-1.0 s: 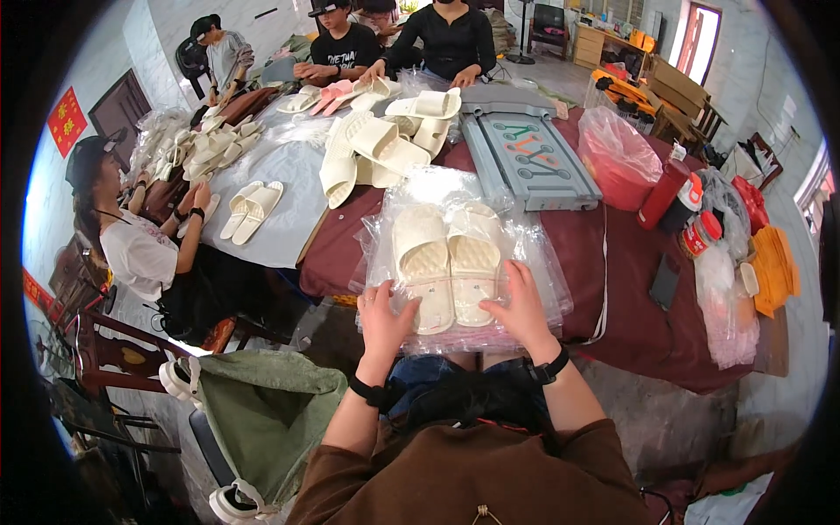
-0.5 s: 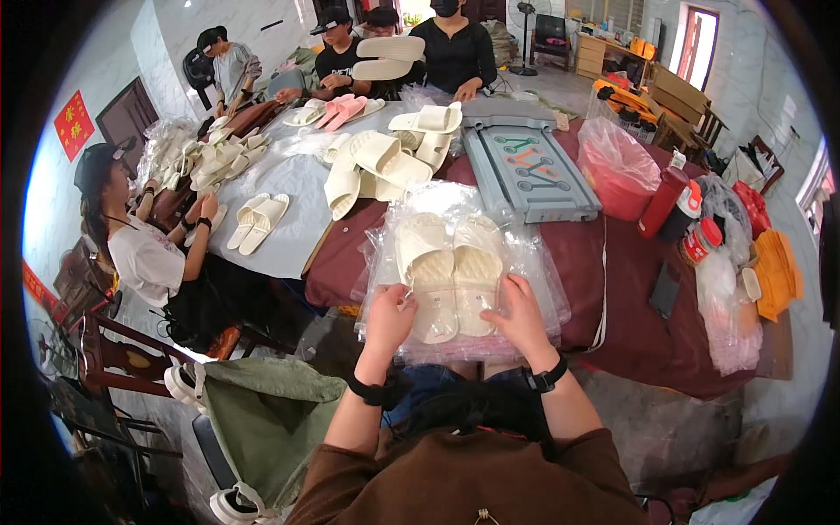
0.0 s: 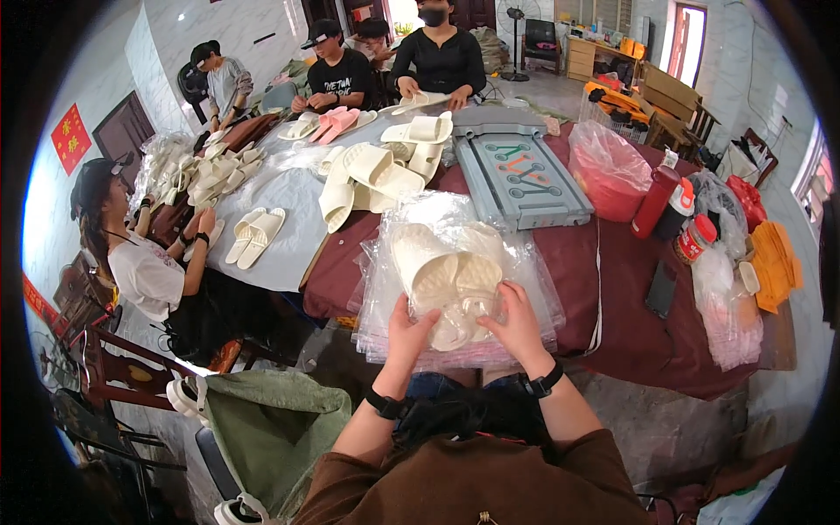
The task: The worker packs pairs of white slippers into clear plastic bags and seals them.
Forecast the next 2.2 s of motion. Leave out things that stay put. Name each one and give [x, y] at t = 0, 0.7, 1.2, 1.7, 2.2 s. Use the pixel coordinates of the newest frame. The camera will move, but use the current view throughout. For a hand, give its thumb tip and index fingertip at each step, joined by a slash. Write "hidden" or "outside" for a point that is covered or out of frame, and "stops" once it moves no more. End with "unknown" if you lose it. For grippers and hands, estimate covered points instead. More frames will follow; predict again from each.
pair of white slippers in a clear plastic bag: [449, 281] [432, 272] [411, 275] [219, 327] [300, 439]
left hand: [436, 309]/[419, 286] [411, 331]/[422, 310] [403, 328]/[409, 309] [224, 366]/[209, 348] [288, 439]/[285, 438]
right hand: [483, 321]/[502, 284] [457, 305]/[481, 271] [481, 304]/[485, 283] [482, 316]/[488, 295] [482, 314]/[487, 293]

